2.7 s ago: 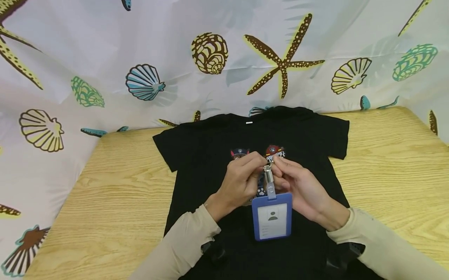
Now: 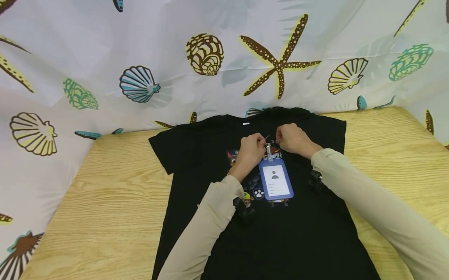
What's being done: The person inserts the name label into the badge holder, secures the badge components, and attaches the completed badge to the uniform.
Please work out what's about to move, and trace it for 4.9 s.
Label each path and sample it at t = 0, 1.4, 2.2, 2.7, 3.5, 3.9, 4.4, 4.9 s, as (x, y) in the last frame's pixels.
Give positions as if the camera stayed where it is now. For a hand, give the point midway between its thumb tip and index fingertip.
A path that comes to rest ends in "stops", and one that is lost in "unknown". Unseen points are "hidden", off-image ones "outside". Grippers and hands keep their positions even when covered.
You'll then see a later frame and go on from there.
left hand: (249, 142) (249, 149) (248, 151) (249, 151) (251, 151) (252, 150) (253, 140) (254, 142)

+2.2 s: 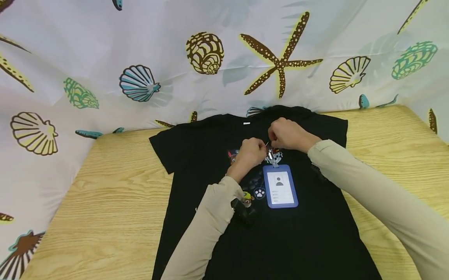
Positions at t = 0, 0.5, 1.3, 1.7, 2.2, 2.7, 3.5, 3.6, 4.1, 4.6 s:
blue badge holder with clip: (280, 186) (280, 186) (282, 183) (281, 181) (281, 180) (280, 179) (279, 177) (279, 177) (282, 177) (283, 177)
left hand: (248, 150) (250, 151) (252, 150) (253, 150) (254, 139) (255, 142) stops
right hand: (257, 142) (258, 138) (257, 140) (257, 141) (267, 144) stops

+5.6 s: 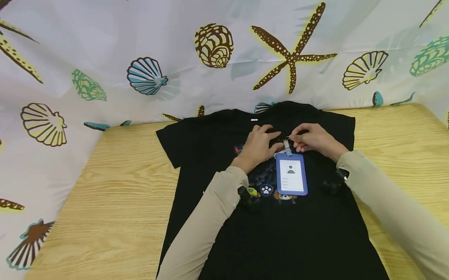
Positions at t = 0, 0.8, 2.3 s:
blue badge holder with clip: (291, 173) (306, 172) (298, 174)
left hand: (264, 138) (258, 141) (257, 150)
right hand: (273, 138) (264, 141) (276, 146)

